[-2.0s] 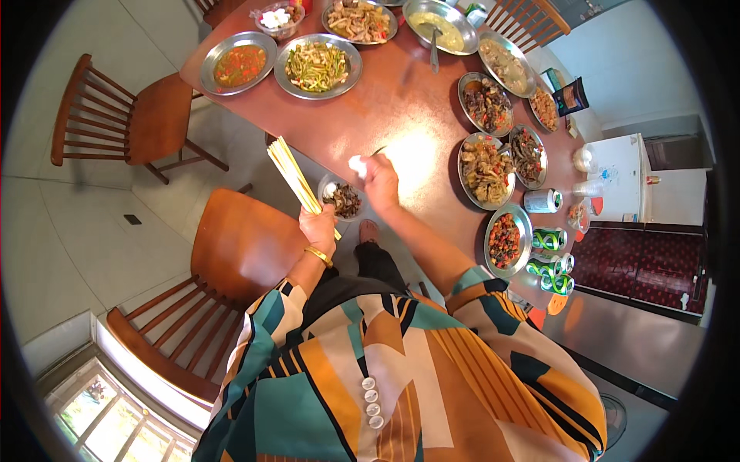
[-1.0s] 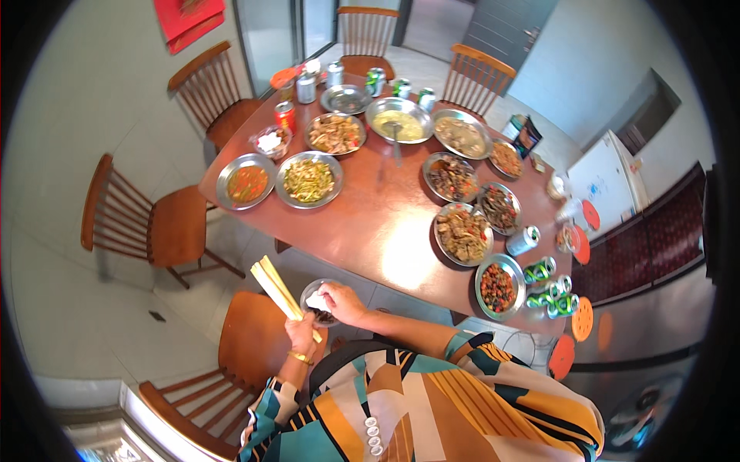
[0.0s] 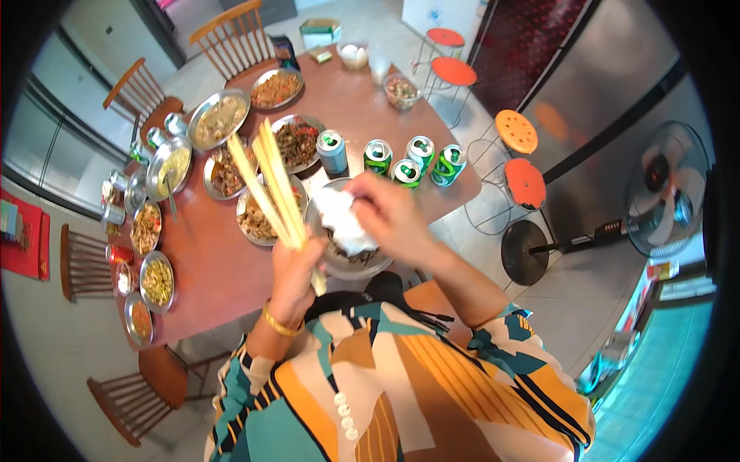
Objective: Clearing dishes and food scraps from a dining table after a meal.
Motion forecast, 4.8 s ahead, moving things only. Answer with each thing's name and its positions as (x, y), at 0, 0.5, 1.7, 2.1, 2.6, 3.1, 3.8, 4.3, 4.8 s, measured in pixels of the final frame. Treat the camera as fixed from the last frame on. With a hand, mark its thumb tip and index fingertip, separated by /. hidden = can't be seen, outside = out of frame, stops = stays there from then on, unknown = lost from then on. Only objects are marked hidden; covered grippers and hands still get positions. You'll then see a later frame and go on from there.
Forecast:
bundle of wooden chopsticks: (281, 202) (391, 131) (406, 130) (463, 142) (440, 125) (419, 125) (395, 123) (386, 134) (388, 122)
clear plastic bowl of dark scraps: (350, 231) (446, 160) (456, 149) (499, 145) (477, 118) (446, 103) (401, 93) (378, 100) (374, 90)
large crumpled tissue: (341, 217) (457, 149) (450, 130) (502, 126) (487, 106) (446, 87) (363, 52) (329, 94) (329, 94)
small white tissue wad: hidden hidden hidden hidden hidden (434, 104) (399, 107) (372, 111) (370, 101)
left hand: (326, 239)/(315, 238) (423, 163)/(415, 160) (441, 152)/(432, 150) (491, 153)/(485, 149) (471, 130)/(465, 128) (448, 117)/(445, 118) (410, 106)/(409, 111) (393, 114)/(394, 118) (392, 103)/(393, 107)
right hand: (359, 207)/(349, 195) (469, 138)/(457, 127) (472, 132)/(466, 126) (512, 116)/(510, 112) (495, 94)/(495, 95) (445, 74)/(441, 72) (359, 39)/(360, 48) (296, 97)/(298, 103) (288, 101)/(281, 104)

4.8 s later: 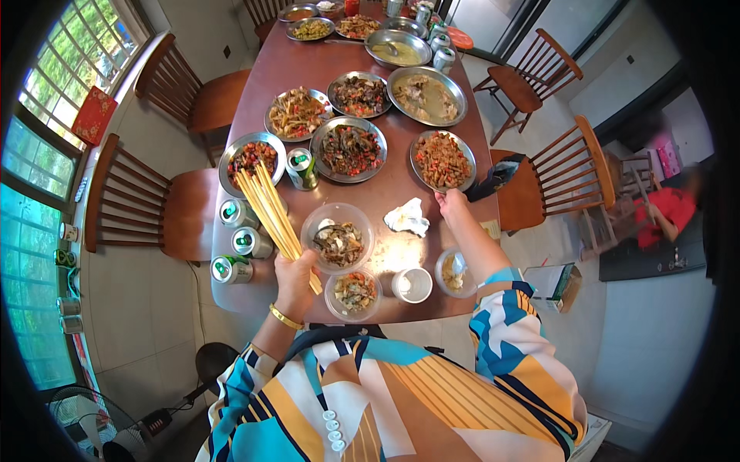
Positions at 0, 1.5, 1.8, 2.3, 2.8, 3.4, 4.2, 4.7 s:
bundle of wooden chopsticks: (281, 225) (240, 255) (275, 216) (296, 212) (306, 164) (280, 153) (313, 105) (472, 160)
clear plastic bowl of dark scraps: (338, 238) (299, 255) (322, 229) (333, 237) stops
large crumpled tissue: (407, 217) (407, 217) (407, 217) (407, 217) (407, 217) (393, 219) (450, 179) hidden
metal plate of stir-fried meat with red peppers: (443, 161) (362, 66) (387, 99) (392, 140) (377, 162) (370, 158) (400, 113) (532, 239)
small white tissue wad: (326, 226) (284, 244) (310, 217) (324, 225) stops
left hand: (314, 251)/(307, 249) (280, 270)/(272, 269) (301, 239)/(295, 236) (312, 243)/(297, 245) (339, 184)/(331, 180) (315, 177)/(306, 168) (334, 126)/(338, 125) (469, 205)/(471, 191)
right hand: (445, 190)/(444, 183) (400, 87)/(396, 83) (429, 119)/(426, 113) (438, 162)/(432, 155) (420, 181)/(414, 176) (400, 219)/(397, 211) (469, 152)/(458, 140) (546, 23)/(528, 3)

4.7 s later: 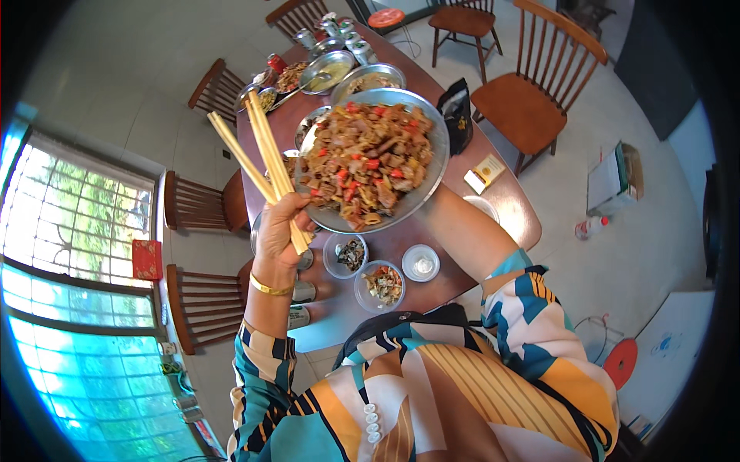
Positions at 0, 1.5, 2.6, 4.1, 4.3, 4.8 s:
bundle of wooden chopsticks: (269, 173) (212, 235) (215, 264) (221, 443) (227, 444) (223, 438)
metal plate of stir-fried meat with red peppers: (370, 159) (284, 190) (267, 219) (225, 185) stops
left hand: (303, 196)/(298, 185) (245, 239)/(240, 232) (244, 262)/(237, 260) (229, 432)/(226, 427) (235, 434)/(231, 429) (236, 429)/(232, 424)
right hand: (248, 7)/(226, 16) (276, 179)/(247, 205) (301, 159)/(303, 174) (242, 181)/(244, 179) (237, 181)/(240, 179) (225, 187)/(224, 186)

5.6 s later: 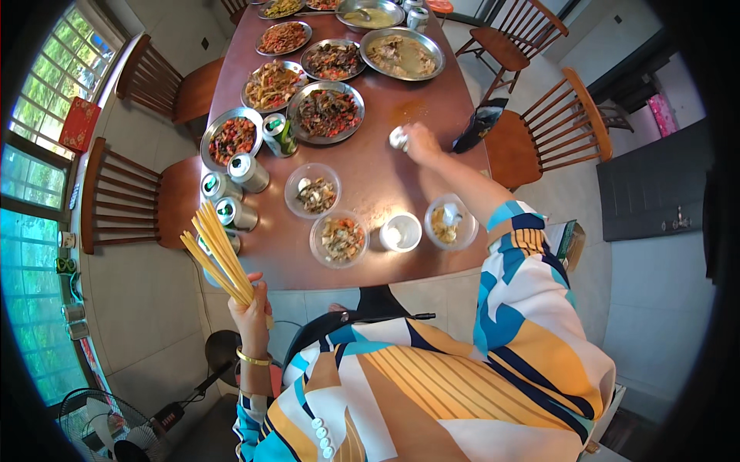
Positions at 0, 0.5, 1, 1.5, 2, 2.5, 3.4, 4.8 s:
bundle of wooden chopsticks: (228, 266) (250, 250) (239, 254) (241, 263) (234, 264) (235, 266) (229, 272) (247, 264)
large crumpled tissue: (399, 139) (407, 114) (405, 117) (397, 109) (385, 142) (408, 136) (389, 168) (344, 168)
left hand: (263, 282)/(261, 277) (285, 266)/(283, 262) (274, 268)/(272, 264) (277, 276)/(275, 272) (270, 277)/(268, 272) (271, 278)/(270, 274) (265, 283)/(263, 277) (278, 281)/(277, 276)
right hand: (409, 137)/(406, 133) (413, 118)/(412, 106) (412, 118)/(411, 120) (403, 108)/(403, 105) (389, 141)/(394, 140) (409, 137)/(415, 131) (385, 162)/(387, 160) (352, 169)/(349, 164)

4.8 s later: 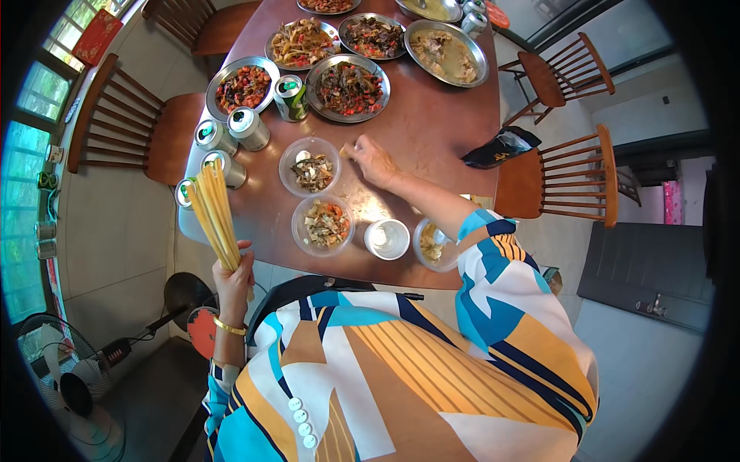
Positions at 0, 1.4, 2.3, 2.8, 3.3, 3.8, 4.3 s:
bundle of wooden chopsticks: (221, 228) (255, 147) (204, 223) (259, 209) (227, 206) (214, 201) (221, 201)
clear plastic bowl of dark scraps: (310, 166) (294, 169) (255, 250) (309, 248) (276, 248) (267, 234) (266, 232)
large crumpled tissue: (348, 150) (365, 183) stops
stack of clear plastic cups: (386, 239) (416, 180) (422, 161) stops
small white tissue wad: (303, 157) (284, 157) (249, 234) (297, 245) (256, 234) (245, 221) (273, 211)
left hand: (249, 252)/(249, 246) (270, 184)/(267, 180) (235, 258)/(229, 239) (282, 246)/(282, 232) (254, 251)/(252, 232) (247, 241)/(239, 220) (252, 241)/(240, 220)
right hand: (356, 153)/(354, 147) (434, 177)/(419, 172) (337, 227)/(336, 208) (343, 242)/(339, 217) (363, 206)/(363, 198) (282, 219)/(285, 216) (285, 216)/(290, 207)

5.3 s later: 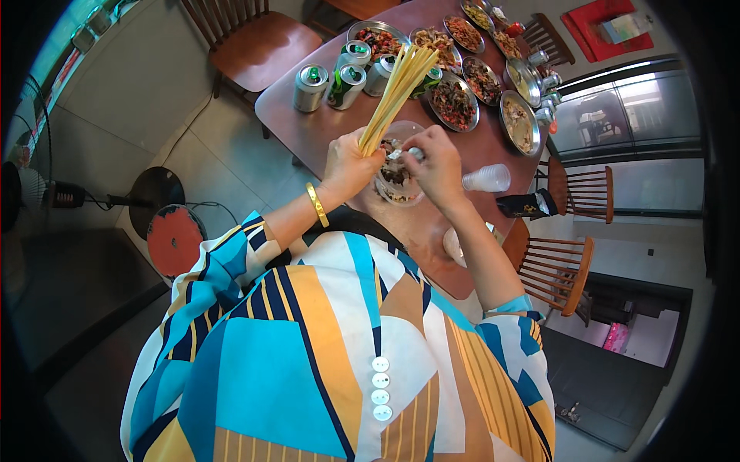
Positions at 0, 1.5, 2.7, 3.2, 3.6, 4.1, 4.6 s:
bundle of wooden chopsticks: (388, 106) (388, 116) (305, 107) (243, 161) (256, 148) (210, 147) (202, 182)
clear plastic bowl of dark scraps: (400, 156) (405, 172) (349, 157) (297, 191) (310, 181) (273, 165) (258, 191)
large crumpled tissue: (444, 170) (444, 170) (444, 170) (429, 142) (411, 140) (411, 140) (407, 135)
clear plastic bowl of colorful scraps: (401, 189) (401, 189) (401, 189) (401, 189) (398, 180) (335, 136) (322, 131)
small white tissue wad: (405, 155) (423, 173) hidden hidden hidden (470, 237) hidden
left hand: (382, 150)/(383, 130) (388, 165)/(389, 146) (323, 152)/(322, 133) (274, 196)/(267, 179) (285, 186)/(279, 168) (248, 176)/(241, 157) (235, 203)/(226, 188)
right hand: (407, 159)/(410, 150) (437, 177)/(438, 176) (464, 208)/(465, 195) (430, 153)/(432, 142) (418, 163)/(416, 159) (361, 143)/(357, 142) (410, 144)/(411, 133)

